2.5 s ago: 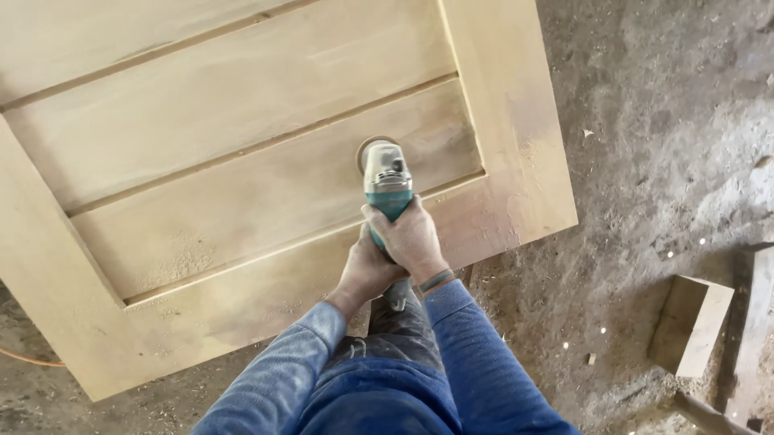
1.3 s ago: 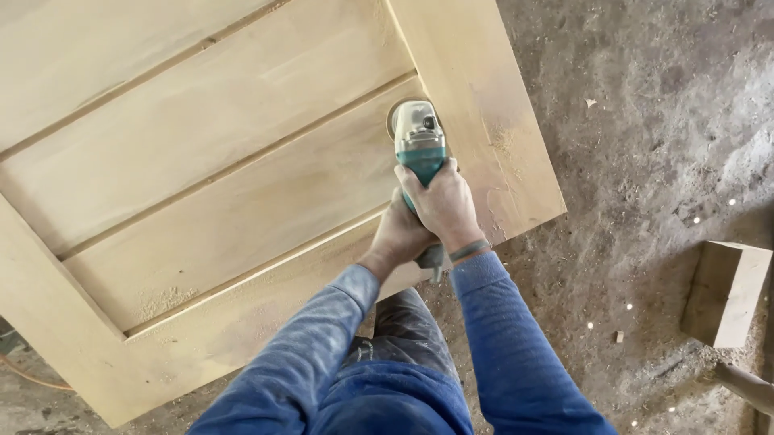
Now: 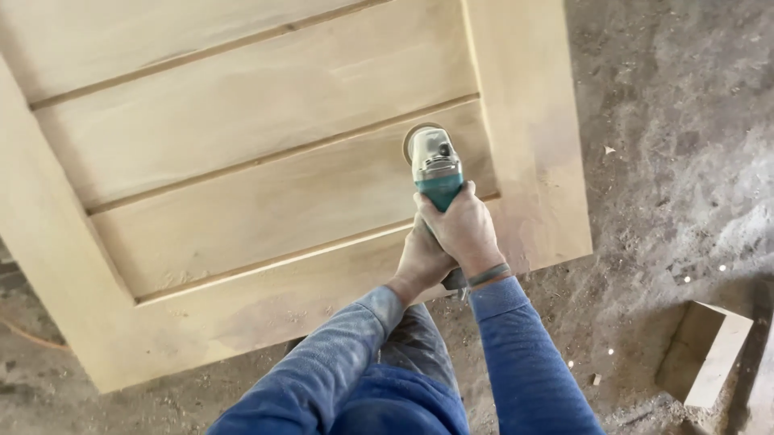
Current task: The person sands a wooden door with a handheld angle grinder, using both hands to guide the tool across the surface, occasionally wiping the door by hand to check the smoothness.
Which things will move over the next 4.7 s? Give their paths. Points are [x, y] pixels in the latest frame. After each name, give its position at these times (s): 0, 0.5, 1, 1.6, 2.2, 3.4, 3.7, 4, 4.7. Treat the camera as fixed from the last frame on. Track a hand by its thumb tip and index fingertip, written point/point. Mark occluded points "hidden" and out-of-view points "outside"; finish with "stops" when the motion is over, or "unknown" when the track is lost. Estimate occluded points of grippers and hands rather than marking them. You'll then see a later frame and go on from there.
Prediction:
teal and silver corded angle grinder: [438, 181] [442, 151] [349, 169] [353, 192] [472, 157] [280, 243] [408, 220] [465, 189] [408, 211]
left hand: [476, 248]/[440, 212] [461, 234]/[427, 194] [384, 243]/[353, 210] [402, 240]/[379, 221] [486, 236]/[450, 202] [338, 276]/[317, 260] [449, 282]/[414, 251] [489, 266]/[453, 230] [423, 284]/[395, 248]
right hand: [417, 201]/[456, 193] [421, 166]/[454, 169] [329, 186]/[369, 182] [338, 214]/[378, 196] [452, 167]/[482, 169] [270, 274]/[306, 243] [386, 239]/[423, 226] [442, 205]/[475, 201] [383, 221]/[416, 218]

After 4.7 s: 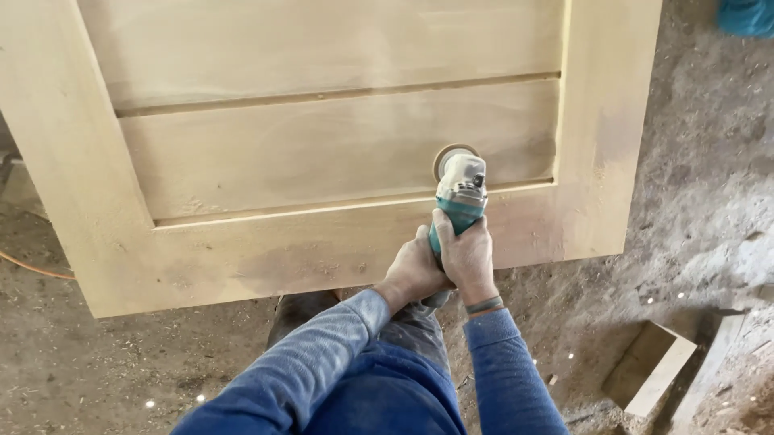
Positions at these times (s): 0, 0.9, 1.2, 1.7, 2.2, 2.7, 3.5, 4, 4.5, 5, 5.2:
teal and silver corded angle grinder: [460, 207] [246, 204] [221, 205] [405, 197] [260, 218] [479, 209] [344, 159] [221, 241] [253, 281] [263, 295] [264, 323]
left hand: [463, 279]/[433, 240] [295, 264]/[269, 233] [279, 250]/[267, 229] [404, 282]/[379, 241] [323, 268]/[301, 243] [484, 288]/[453, 246] [378, 239]/[369, 216] [282, 296]/[248, 287] [334, 398]/[329, 392] [379, 428]/[381, 424] [386, 434]/outside
right hand: [438, 211]/[463, 215] [229, 224]/[274, 208] [206, 231]/[254, 204] [383, 209]/[406, 195] [249, 242]/[290, 216] [454, 217]/[477, 212] [319, 176]/[350, 176] [211, 286]/[242, 240] [259, 303]/[267, 281] [276, 312]/[284, 293] [277, 343]/[292, 319]

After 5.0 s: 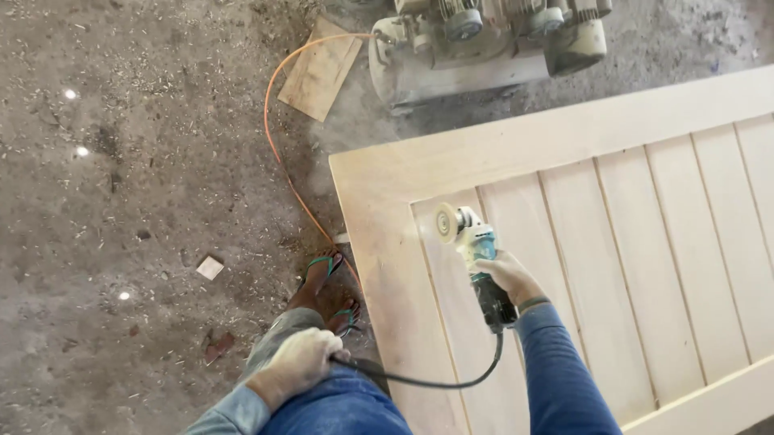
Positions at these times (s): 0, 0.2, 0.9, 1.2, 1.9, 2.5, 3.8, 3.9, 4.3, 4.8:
teal and silver corded angle grinder: [481, 255] [463, 256] [453, 252] [462, 264] [467, 320] [433, 333] [445, 348] [448, 342] [447, 253] [448, 197]
left hand: [333, 361]/[335, 361] [340, 371]/[329, 375] [320, 366]/[313, 367] [324, 350]/[315, 351] [340, 315]/[338, 306] [344, 301]/[345, 292] [354, 299]/[350, 288] [350, 297]/[346, 286] [326, 277]/[317, 265] [327, 279]/[314, 269]
right hand: [474, 265]/[471, 265] [451, 267]/[455, 272] [443, 267]/[449, 269] [453, 279]/[458, 275] [455, 337]/[459, 335] [423, 353]/[429, 345] [433, 365]/[439, 365] [437, 356]/[443, 355] [436, 267]/[442, 267] [437, 208]/[446, 216]

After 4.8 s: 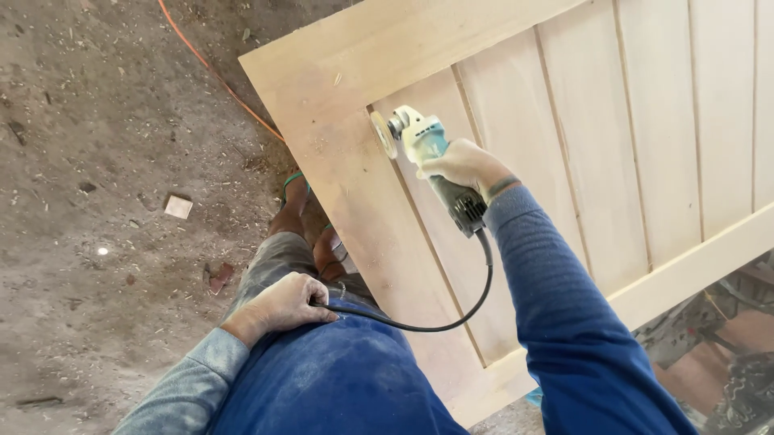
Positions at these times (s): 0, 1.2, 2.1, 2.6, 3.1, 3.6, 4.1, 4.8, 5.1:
teal and silver corded angle grinder: [433, 152] [519, 382] [432, 371] [375, 366] [311, 254] [278, 184] [332, 257] [355, 242] [334, 199]
left hand: [334, 320]/[315, 311] [385, 210]/[399, 177] [367, 434]/[375, 400] outside/[312, 426] [276, 320]/[276, 270] [258, 253]/[247, 214] [296, 323]/[307, 287] [315, 300]/[316, 251] [301, 263]/[303, 213]
right hand: [425, 176]/[439, 175] [505, 391]/[511, 379] [420, 362]/[422, 363] [359, 375]/[362, 357] [289, 247]/[312, 271] [252, 173]/[287, 200] [320, 248]/[341, 273] [344, 228]/[357, 253] [314, 186]/[335, 214]

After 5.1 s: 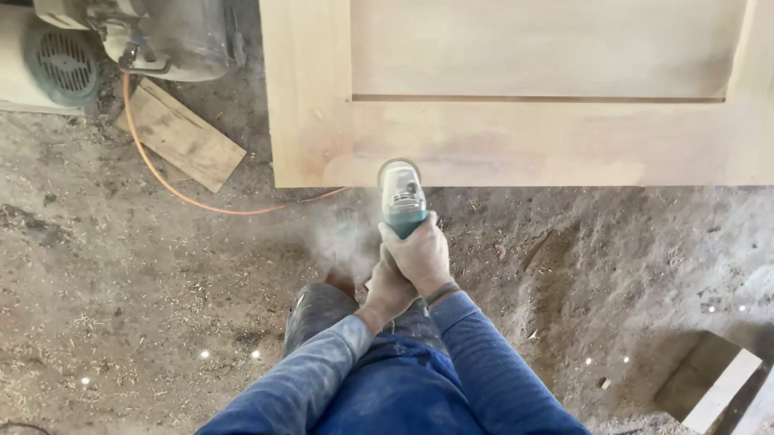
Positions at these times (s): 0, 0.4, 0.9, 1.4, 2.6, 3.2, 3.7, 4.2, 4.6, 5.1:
teal and silver corded angle grinder: [405, 214] [321, 208] [458, 213] [561, 237] [439, 205] [584, 207] [434, 185] [381, 181] [456, 187] [520, 183]
left hand: [433, 277]/[400, 242] [377, 254]/[350, 234] [496, 271]/[462, 243] [581, 302]/[545, 264] [477, 257]/[449, 229] [586, 282]/[551, 242] [467, 249]/[432, 216] [436, 231]/[399, 207] [496, 240]/[458, 214] [523, 261]/[494, 224]
right hand: [382, 229]/[417, 221] [309, 232]/[346, 209] [442, 230]/[477, 222] [542, 246]/[563, 251] [429, 223]/[461, 216] [556, 210]/[574, 218] [416, 197]/[452, 193] [366, 200]/[403, 186] [438, 202]/[475, 193] [497, 185]/[518, 186]

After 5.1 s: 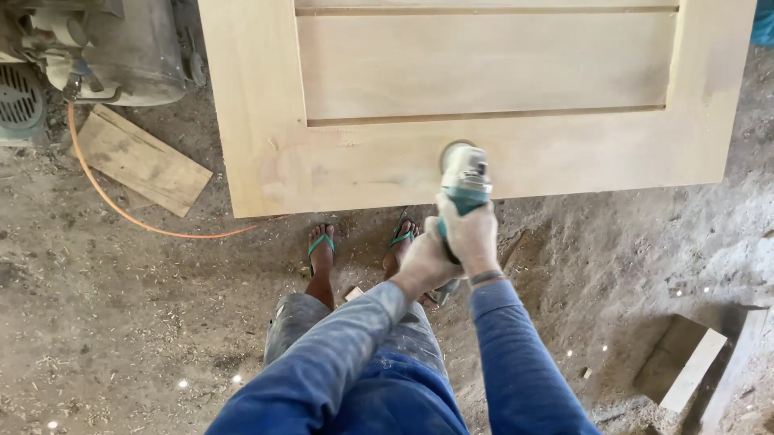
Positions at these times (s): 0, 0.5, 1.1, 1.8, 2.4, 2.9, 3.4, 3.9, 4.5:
teal and silver corded angle grinder: [466, 195] [327, 189] [367, 173] [359, 161] [314, 178] [429, 170] [313, 178] [374, 167] [506, 168]
left hand: [471, 272]/[443, 235] [368, 258]/[330, 228] [411, 231]/[374, 208] [388, 236]/[358, 206] [367, 229]/[331, 213] [443, 249]/[413, 213] [372, 233]/[332, 210] [296, 188]/[270, 169] [292, 156]/[252, 118]
right hand: [443, 198]/[465, 196] [304, 205]/[343, 195] [347, 189]/[384, 172] [333, 170]/[357, 167] [292, 200]/[326, 183] [399, 182]/[417, 180] [300, 193]/[334, 182] [356, 183]/[387, 171] [477, 174]/[495, 173]

